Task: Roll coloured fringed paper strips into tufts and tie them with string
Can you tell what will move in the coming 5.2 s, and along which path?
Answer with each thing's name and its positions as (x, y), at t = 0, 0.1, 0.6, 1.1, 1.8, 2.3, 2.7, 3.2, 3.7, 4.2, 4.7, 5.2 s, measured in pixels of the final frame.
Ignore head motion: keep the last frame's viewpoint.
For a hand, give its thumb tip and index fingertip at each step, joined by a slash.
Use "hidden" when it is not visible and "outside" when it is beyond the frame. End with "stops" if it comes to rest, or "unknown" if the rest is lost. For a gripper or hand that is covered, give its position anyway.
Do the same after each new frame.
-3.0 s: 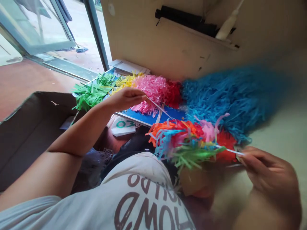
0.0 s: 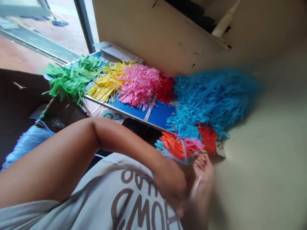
multicoloured paper tassel bunch: (189, 150) (193, 150) (161, 149) (149, 147) (149, 150) (95, 100) (114, 113) (138, 131) (145, 143) (149, 141) (148, 131) (146, 129)
white string: (196, 185) (183, 177) (176, 164) (169, 164) (163, 169) (169, 132) (166, 131) (161, 129) hidden hidden hidden (157, 123)
left hand: (185, 202)/(177, 199) (187, 173)/(183, 169) (182, 146)/(192, 131) (169, 147)/(168, 141) (174, 150)/(171, 146) (104, 79)/(102, 83) unknown

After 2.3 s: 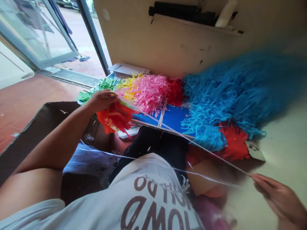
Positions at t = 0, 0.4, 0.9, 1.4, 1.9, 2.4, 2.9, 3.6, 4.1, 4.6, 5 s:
multicoloured paper tassel bunch: (114, 115) (130, 125) (153, 138) (161, 150) (165, 148) (163, 137) (160, 136) (153, 127) (158, 141) (162, 151) (146, 137)
white string: (185, 137) (181, 136) (175, 135) hidden hidden hidden (171, 128) (168, 139) (166, 141) (164, 143) (162, 133)

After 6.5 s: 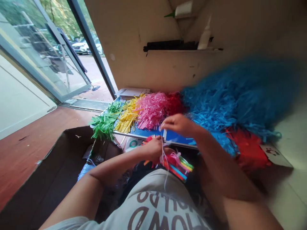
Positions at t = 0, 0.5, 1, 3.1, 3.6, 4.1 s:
multicoloured paper tassel bunch: (170, 160) (163, 128) (177, 138) (187, 126) stops
white string: (163, 150) (165, 128) hidden (184, 126) hidden hidden
flat white printed carton: (133, 92) (133, 92) (133, 92) hidden (125, 67) (161, 137)
left hand: (163, 153)/(165, 150) (161, 131)/(160, 123) (169, 147)/(168, 139) unknown
right hand: (163, 132)/(164, 136) (162, 134)/(163, 130) (183, 123)/(184, 118) unknown

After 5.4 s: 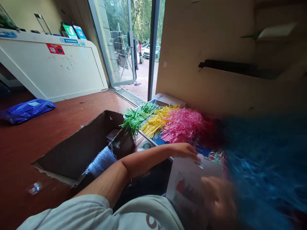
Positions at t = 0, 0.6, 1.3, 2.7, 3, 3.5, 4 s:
flat white printed carton: (194, 188) (197, 185) (197, 188) (197, 208) (180, 202) (170, 189) (170, 199)
left hand: (205, 163)/(197, 162) (210, 165)/(201, 164) (206, 173)/(206, 168) (200, 190)/(197, 197) (170, 182)/(182, 188) (170, 169)/(168, 169) (175, 178)/(175, 180)
right hand: (201, 180)/(202, 180) (203, 185)/(199, 182) (204, 177)/(205, 171) (196, 187)/(191, 167) (188, 179)/(187, 170) (181, 169)/(185, 165) (183, 184)/(182, 185)

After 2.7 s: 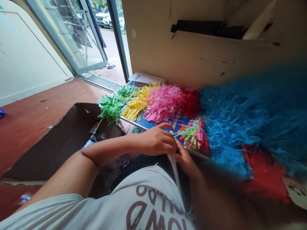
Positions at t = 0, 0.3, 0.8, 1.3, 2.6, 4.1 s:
flat white printed carton: (175, 167) (163, 168) (154, 161) (153, 169) (170, 170) (162, 180)
left hand: (174, 153)/(173, 160) (151, 156)/(162, 157) (151, 145)/(150, 146) (156, 151)/(157, 153) (163, 168)/(161, 164) (169, 184)/(163, 182)
right hand: (174, 153)/(171, 138) (169, 148)/(168, 142) (163, 143)/(167, 138) (163, 154)/(162, 155) (176, 177)/(174, 172) (172, 194)/(172, 186)

